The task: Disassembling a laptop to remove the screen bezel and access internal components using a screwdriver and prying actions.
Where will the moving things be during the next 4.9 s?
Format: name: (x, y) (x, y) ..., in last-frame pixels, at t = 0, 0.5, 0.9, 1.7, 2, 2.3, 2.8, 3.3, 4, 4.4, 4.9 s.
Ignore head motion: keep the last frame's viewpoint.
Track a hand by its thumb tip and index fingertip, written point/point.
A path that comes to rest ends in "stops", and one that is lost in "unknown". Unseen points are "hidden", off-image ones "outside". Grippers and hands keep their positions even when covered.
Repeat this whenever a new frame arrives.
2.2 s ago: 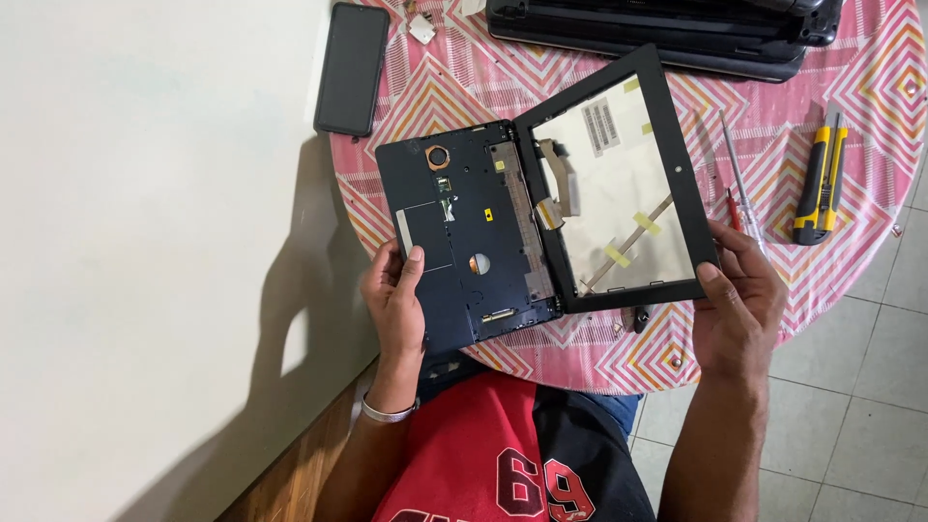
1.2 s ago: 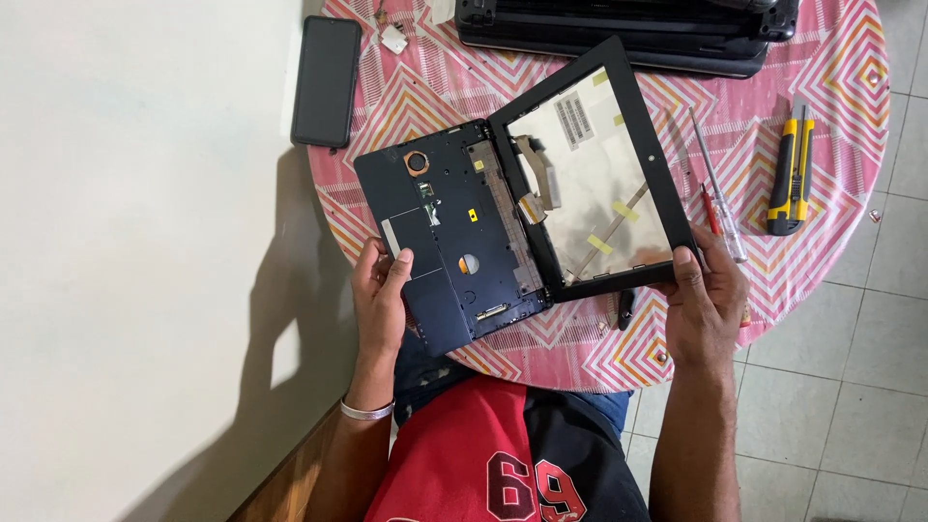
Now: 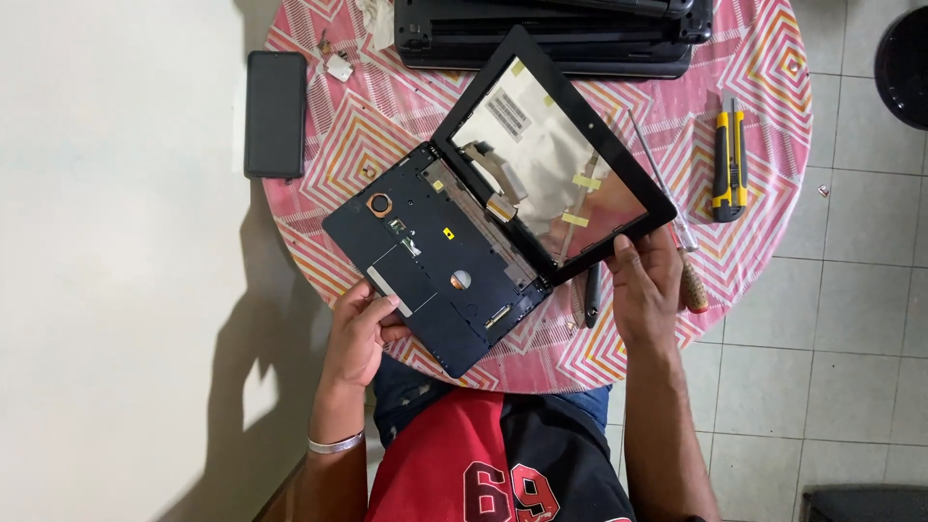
left hand: (396, 297)/(398, 281) (428, 323)/(440, 339) (350, 282)/(355, 287) (374, 276)/(368, 286) (373, 274)/(367, 285) (368, 274)/(365, 286) (367, 274)/(363, 285) (369, 273)/(364, 286) (367, 275)/(363, 286) (382, 299)/(383, 301) (390, 283)/(385, 268)
right hand: (620, 234)/(627, 201) (609, 222)/(638, 166) (603, 222)/(604, 202) (495, 210)/(494, 199) (517, 185)/(520, 176) (505, 181)/(504, 176) (507, 208)/(496, 196) (509, 218)/(493, 195) (590, 265)/(579, 250) (574, 265)/(575, 237) (575, 264)/(583, 230)

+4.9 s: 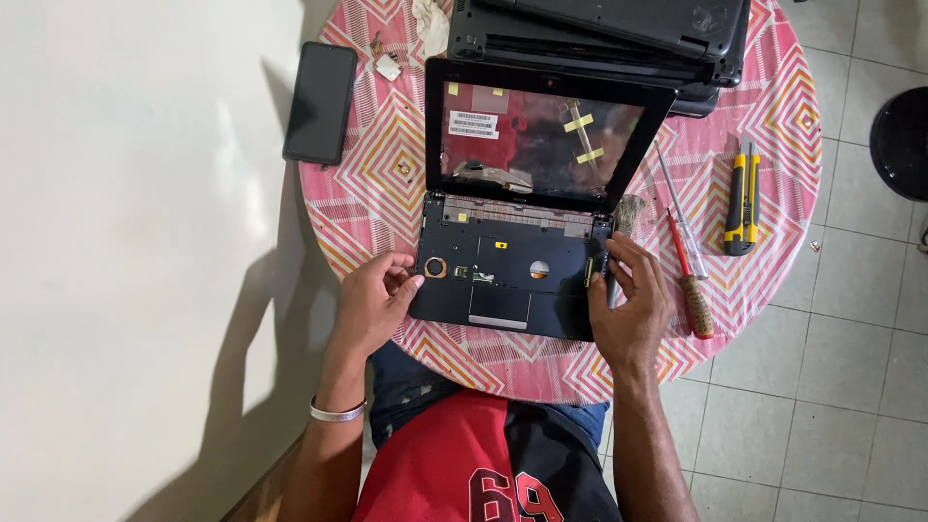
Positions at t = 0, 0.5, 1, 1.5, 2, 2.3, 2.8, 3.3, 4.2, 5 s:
open black netbook chassis: (522, 207) (507, 215) (490, 218) stops
red screwdriver: (687, 276) (687, 276) (687, 276) (687, 276) (689, 270) (692, 275) (632, 252) (471, 254) (413, 249) (379, 248)
left hand: (416, 276)/(412, 262) (422, 307)/(414, 294) (411, 316)/(403, 300) (394, 266)/(394, 258) (394, 250)/(399, 225) (394, 251)/(403, 235) (381, 248)/(391, 243) (391, 257)/(395, 240) (397, 254)/(401, 246) (399, 252)/(405, 242)
right hand: (599, 276)/(611, 245) (596, 266)/(601, 236) (603, 265)/(600, 244) (607, 280)/(623, 251) (670, 273)/(685, 249) (680, 287)/(701, 261) (635, 268)/(643, 257) (485, 270)/(485, 253) (421, 252)/(400, 252) (359, 242)/(337, 228)

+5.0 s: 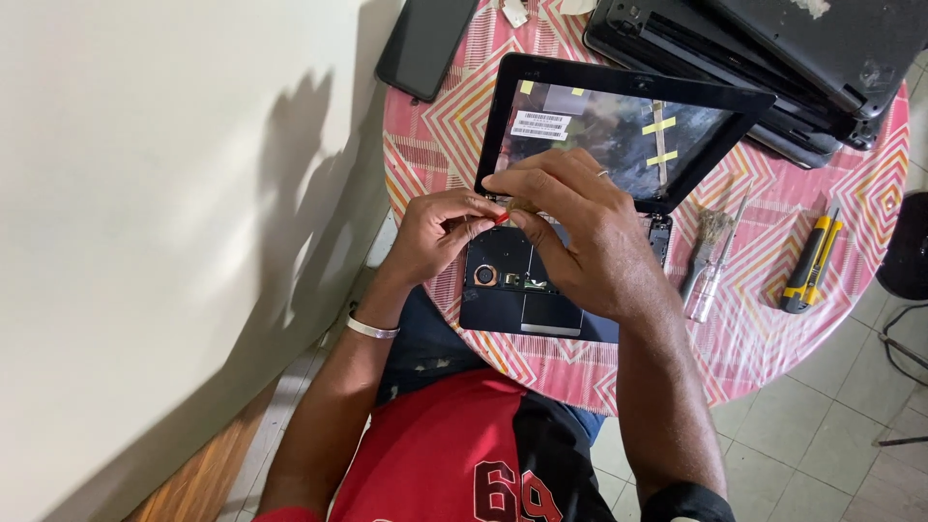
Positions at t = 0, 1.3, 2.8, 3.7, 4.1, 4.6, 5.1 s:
red screwdriver: (505, 216) (507, 192) (549, 209) (547, 213) (553, 216) (557, 216) (567, 214)
left hand: (494, 221)/(504, 213) (492, 220)/(502, 193) (544, 212)/(528, 200) (533, 218)/(530, 192) (542, 216)/(532, 196) (533, 220)/(533, 195) (544, 216)/(531, 207)
right hand: (511, 207)/(490, 184) (515, 213)/(481, 220) (530, 206)/(532, 192) (535, 212)/(515, 191) (556, 209)/(520, 196) (551, 221)/(516, 188) (535, 234)/(531, 179)

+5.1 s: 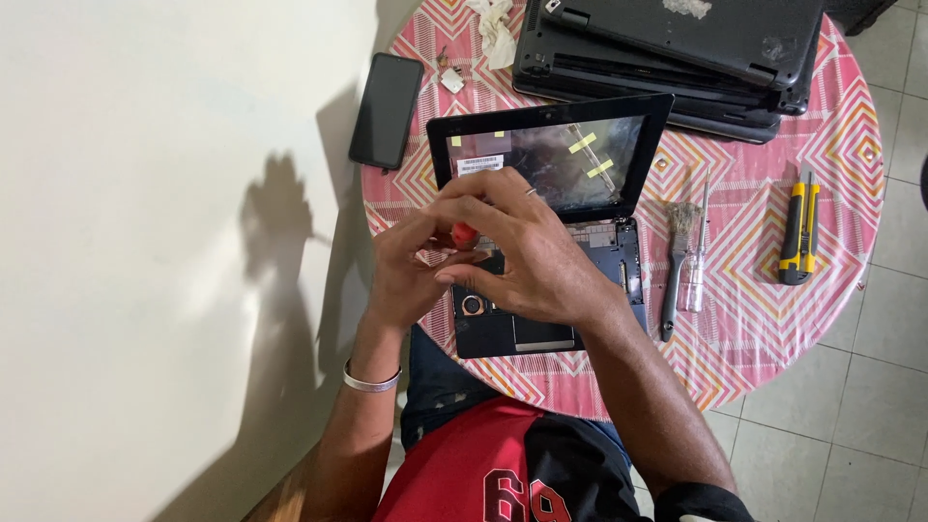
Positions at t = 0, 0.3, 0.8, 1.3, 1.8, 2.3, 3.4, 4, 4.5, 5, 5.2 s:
red screwdriver: (463, 236) (465, 239) (462, 235) (470, 247) (460, 243) (441, 225) (450, 230) (429, 228) (475, 223) (420, 240) (354, 255)
left hand: (476, 241)/(465, 236) (477, 243)/(478, 223) (483, 241)/(471, 224) (489, 247)/(484, 223) (477, 247)/(474, 224) (476, 219)/(434, 220) (472, 220)/(453, 208) (475, 203)/(429, 212) (489, 226)/(489, 197) (420, 216)/(404, 218) (338, 236)/(328, 230)
right hand: (440, 258)/(430, 216) (457, 238)/(433, 233) (464, 239)/(431, 226) (464, 250)/(440, 251) (460, 241)/(435, 252) (459, 246)/(458, 239) (450, 263)/(456, 248) (464, 256)/(461, 245) (466, 252)/(460, 246) (478, 253)/(452, 241) (488, 246)/(456, 239)

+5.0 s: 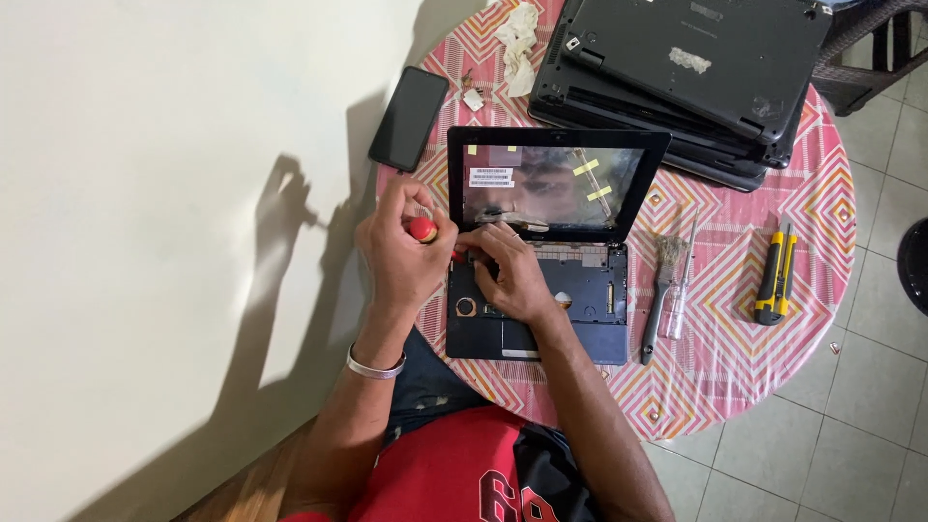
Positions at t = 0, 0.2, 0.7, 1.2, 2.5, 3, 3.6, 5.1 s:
red screwdriver: (428, 233) (364, 241) (400, 258) (417, 256) (436, 313) (434, 313) (433, 310) (445, 264)
left hand: (431, 212)/(417, 210) (352, 222)/(344, 214) (396, 234)/(391, 234) (420, 231)/(416, 236) (453, 257)/(456, 250) (446, 265)/(457, 250) (444, 266)/(457, 249) (424, 221)/(441, 230)
right hand: (478, 257)/(455, 241) (488, 252)/(459, 241) (483, 249)/(460, 245) (481, 254)/(460, 251) (573, 306)/(601, 267) (560, 273)/(565, 258) (542, 260)/(557, 260) (469, 275)/(454, 265)

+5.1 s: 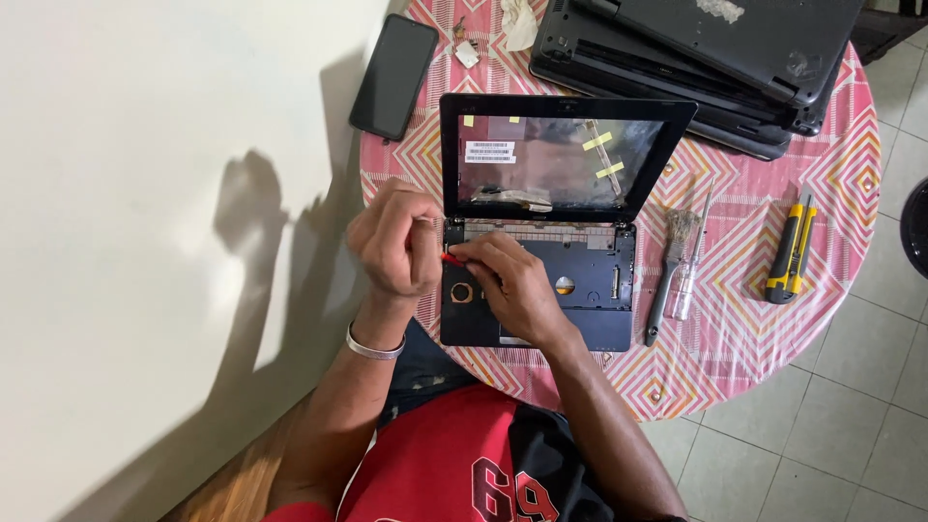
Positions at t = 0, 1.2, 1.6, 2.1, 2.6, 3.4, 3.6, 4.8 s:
red screwdriver: (442, 255) hidden (460, 246) (450, 243) (469, 251) (467, 260) (478, 254) (456, 265)
left hand: (417, 207)/(437, 217) (489, 254)/(521, 233) (491, 266)/(481, 236) (482, 222)/(448, 232) (486, 267)/(466, 245) (501, 268)/(486, 251) (496, 265)/(479, 241) (484, 258)/(482, 229)
right hand: (469, 262)/(452, 252) (466, 260)/(470, 246) (474, 255)/(456, 248) (452, 268)/(455, 232) (457, 268)/(451, 251) (462, 266)/(444, 262) (460, 278)/(459, 238) (456, 273)/(430, 264)

